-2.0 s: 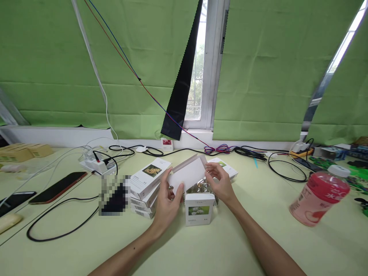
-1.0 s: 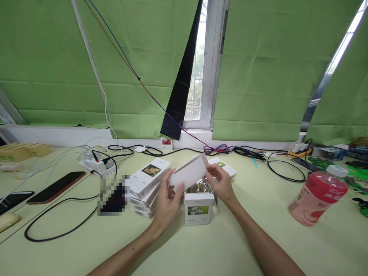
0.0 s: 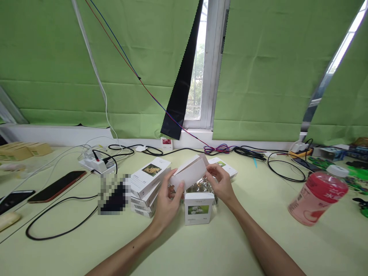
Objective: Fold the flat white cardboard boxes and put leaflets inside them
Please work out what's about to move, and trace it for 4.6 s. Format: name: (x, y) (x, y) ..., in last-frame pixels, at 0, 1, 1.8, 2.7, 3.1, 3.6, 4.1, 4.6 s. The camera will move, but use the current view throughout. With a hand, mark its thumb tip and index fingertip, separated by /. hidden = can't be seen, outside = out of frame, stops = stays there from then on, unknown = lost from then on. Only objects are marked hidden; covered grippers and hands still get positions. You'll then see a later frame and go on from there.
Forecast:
left hand: (183, 183)/(177, 170) (184, 183)/(179, 170) (184, 185)/(182, 173) (183, 186)/(184, 174) stops

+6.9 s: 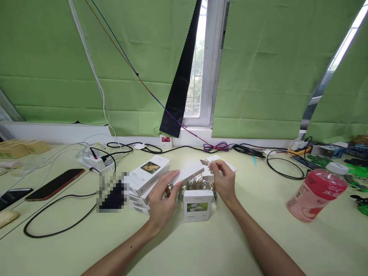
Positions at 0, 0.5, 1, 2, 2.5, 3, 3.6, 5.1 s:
left hand: (179, 182)/(180, 173) (178, 183)/(179, 173) (178, 182)/(179, 173) (176, 178)/(177, 171) (175, 177)/(176, 170) (174, 177)/(175, 170) (177, 179)/(175, 168) (176, 173)/(174, 167)
right hand: (213, 164)/(210, 167) (213, 166)/(207, 162) (209, 169)/(201, 166) (201, 172)/(197, 162) (200, 173)/(196, 163) (200, 173)/(196, 162) (200, 174)/(196, 162) (198, 178)/(196, 163)

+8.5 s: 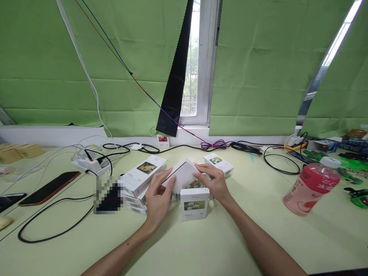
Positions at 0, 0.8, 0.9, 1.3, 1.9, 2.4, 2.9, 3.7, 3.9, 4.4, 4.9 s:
left hand: (175, 177)/(173, 169) (174, 179)/(174, 170) (174, 179)/(174, 170) (174, 179)/(174, 170) (177, 182)/(178, 173) (179, 183)/(182, 174) stops

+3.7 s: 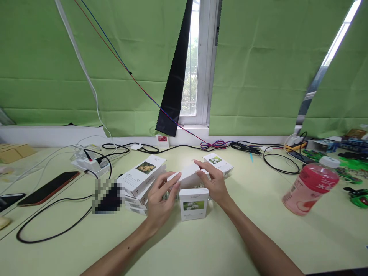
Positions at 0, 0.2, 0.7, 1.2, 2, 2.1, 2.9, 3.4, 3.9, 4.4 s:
left hand: (176, 184)/(182, 175) (176, 184)/(182, 175) (176, 183)/(181, 175) (176, 184)/(181, 177) (175, 183)/(179, 177) (175, 183)/(179, 177) (174, 180)/(174, 172) stops

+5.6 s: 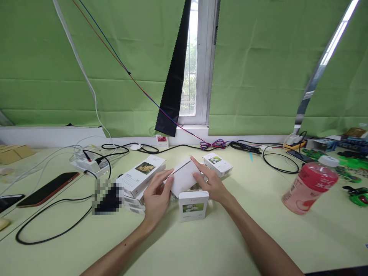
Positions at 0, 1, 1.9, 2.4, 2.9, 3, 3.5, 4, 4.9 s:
white box lid with green flower picture: (193, 207) (193, 207) (193, 207) (193, 207) (193, 207) (193, 207) (193, 207) (193, 209) (195, 215)
left hand: (172, 177)/(174, 171) (172, 178)/(175, 173) (173, 179)/(176, 172) (172, 178)/(175, 172) (171, 178)/(174, 172) (171, 178)/(174, 171) (169, 177)/(172, 170) (167, 175)/(170, 167) (165, 174)/(169, 165)
right hand: (194, 173)/(191, 157) (195, 173)/(191, 156) (195, 172)/(191, 157) (195, 172)/(191, 158) (198, 169)/(193, 158) (201, 166)/(195, 157) (200, 176)/(200, 181) (194, 208)/(199, 208) (194, 206)/(196, 206)

